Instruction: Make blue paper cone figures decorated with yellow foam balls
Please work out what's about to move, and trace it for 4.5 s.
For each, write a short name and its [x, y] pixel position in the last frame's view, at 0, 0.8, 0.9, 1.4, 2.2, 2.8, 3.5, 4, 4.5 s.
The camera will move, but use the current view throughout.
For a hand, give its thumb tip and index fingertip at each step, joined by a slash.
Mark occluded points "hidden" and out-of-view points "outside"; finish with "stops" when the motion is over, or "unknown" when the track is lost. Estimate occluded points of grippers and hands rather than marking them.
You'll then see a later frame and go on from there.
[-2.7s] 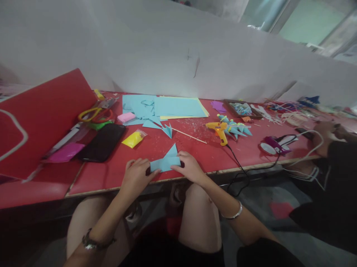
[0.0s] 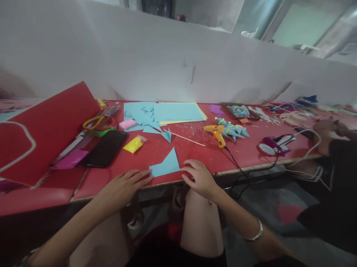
folded light blue paper sheet: [167, 165] [163, 160] [157, 161] [164, 158] [160, 165] [161, 165] [158, 167] [157, 165] [157, 151]
left hand: [128, 188]/[153, 180] [148, 166]/[152, 152] [147, 157]/[151, 142] [160, 142]/[159, 146] [162, 145]/[154, 155] [162, 146]/[153, 157] [160, 146]/[151, 157] [158, 145]/[148, 156] [145, 143]/[146, 149]
right hand: [184, 175]/[179, 169] [172, 164]/[167, 165] [171, 159]/[163, 161] [171, 148]/[166, 151] [169, 146]/[171, 154] [168, 148]/[174, 158] [167, 150]/[174, 160] [166, 152]/[171, 159] [177, 144]/[179, 154]

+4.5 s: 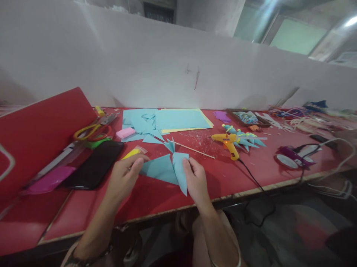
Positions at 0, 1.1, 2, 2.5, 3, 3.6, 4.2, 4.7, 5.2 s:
folded light blue paper sheet: [160, 168] [151, 165] [132, 157] [147, 163] [145, 162] [144, 165] [150, 170] [144, 161] [158, 191]
rectangular light blue paper strip: [180, 171] [174, 171] [181, 165] [174, 125] [144, 126] [141, 124] stops
left hand: [144, 158]/[146, 165] [155, 158]/[154, 167] [143, 156]/[137, 171] [155, 161]/[152, 167] [151, 161]/[151, 162] [155, 164]/[153, 168] [161, 167]/[160, 162] [158, 165]/[161, 160] [160, 168]/[159, 177]
right hand: [184, 159]/[186, 171] [177, 162]/[184, 177] [184, 158]/[183, 169] [180, 119]/[184, 119] [151, 129]/[152, 121] [163, 151]/[161, 147] [170, 159]/[168, 160] [164, 166]/[164, 170] [164, 169]/[164, 171]

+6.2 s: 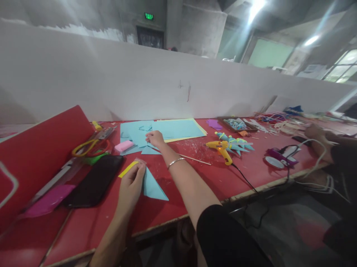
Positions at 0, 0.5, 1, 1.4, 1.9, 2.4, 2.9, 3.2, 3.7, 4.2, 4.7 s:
folded light blue paper sheet: [152, 187] [156, 179] [156, 184] [159, 193] [160, 197] [163, 190] [168, 203] [167, 202] [169, 205] [172, 206] [170, 199]
left hand: [145, 166]/[145, 174] [146, 167]/[147, 174] [152, 171]/[153, 175] [162, 179]/[161, 182] [162, 182]/[161, 186] [164, 193]/[163, 179] [156, 188]/[161, 184] [152, 191]/[155, 188] [162, 234]/[173, 210] [154, 224]/[168, 212] [161, 205]/[155, 214]
right hand: [148, 136]/[145, 138] [146, 136]/[145, 143] [167, 192]/[165, 172] [166, 196]/[164, 176] [167, 199]/[163, 178] [173, 196]/[168, 178] [186, 200]/[172, 193] [181, 207]/[173, 202] [188, 203]/[178, 205] [191, 209]/[180, 210] [181, 196]/[184, 205]

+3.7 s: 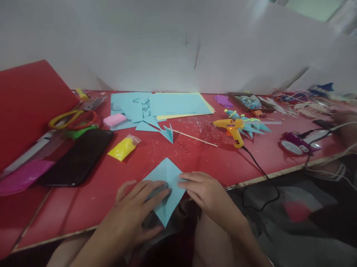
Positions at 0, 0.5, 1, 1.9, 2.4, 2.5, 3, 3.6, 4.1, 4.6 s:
folded light blue paper sheet: [166, 188] [168, 189] [167, 181] [166, 180] [163, 181] [163, 182] [165, 179] [166, 181] [166, 184] [166, 209]
left hand: [157, 216]/[170, 193] [147, 207]/[164, 195] [155, 188]/[150, 196] [149, 187]/[160, 176] [139, 196]/[156, 180] [139, 196]/[156, 179] [140, 197]/[156, 180] [141, 197]/[156, 179] [150, 215]/[168, 180] [163, 198]/[155, 210]
right hand: [187, 187]/[175, 188] [190, 194]/[178, 194] [179, 179]/[183, 188] [178, 174]/[181, 179] [179, 174]/[180, 174] [176, 175]/[173, 170] [163, 207]/[150, 199] [206, 190]/[194, 182] [169, 210]/[163, 192] [173, 195]/[172, 200]

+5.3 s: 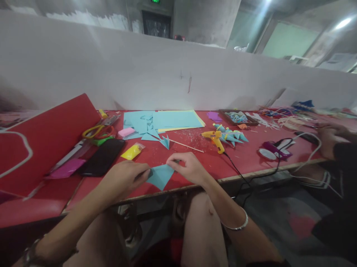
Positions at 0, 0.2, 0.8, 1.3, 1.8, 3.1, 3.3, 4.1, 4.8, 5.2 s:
folded light blue paper sheet: [161, 176] [157, 180] [151, 146] [136, 145] [139, 151] [148, 150] [149, 147] [155, 144] [156, 149] [153, 149]
left hand: [150, 172]/[144, 180] [155, 163]/[152, 170] [134, 156]/[148, 143] [133, 140]/[145, 140] [143, 141]/[145, 146] [150, 156]/[151, 153] [150, 150]/[149, 152] [154, 152]/[154, 157] [151, 156]/[151, 159] [153, 161]/[154, 160]
right hand: [167, 162]/[165, 168] [159, 161]/[160, 168] [170, 139]/[168, 145] [144, 146]/[146, 157] [147, 153]/[145, 146] [161, 150]/[164, 155] [161, 149]/[165, 155] [157, 150]/[158, 155] [153, 156]/[152, 155] [153, 156]/[151, 156]

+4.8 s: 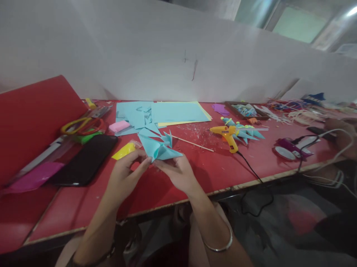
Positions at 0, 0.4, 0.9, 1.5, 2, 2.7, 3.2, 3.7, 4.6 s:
folded light blue paper sheet: [157, 150] [153, 150] [143, 155] [149, 156] [150, 157] [163, 159] [157, 166] [155, 159] [151, 161]
left hand: [150, 159]/[151, 163] [154, 166]/[154, 165] [149, 159]/[150, 162] [148, 158]/[148, 169] [152, 159]/[146, 173] [155, 164]/[145, 177] [154, 163]/[144, 184] [153, 164]/[146, 184] [145, 155]/[143, 178]
right hand: [153, 161]/[152, 158] [154, 160]/[150, 160] [152, 164]/[149, 163] [158, 155]/[160, 151] [159, 157]/[159, 156] [164, 155]/[173, 164] [158, 160]/[168, 172] [155, 158]/[157, 173] [152, 174]/[147, 158]

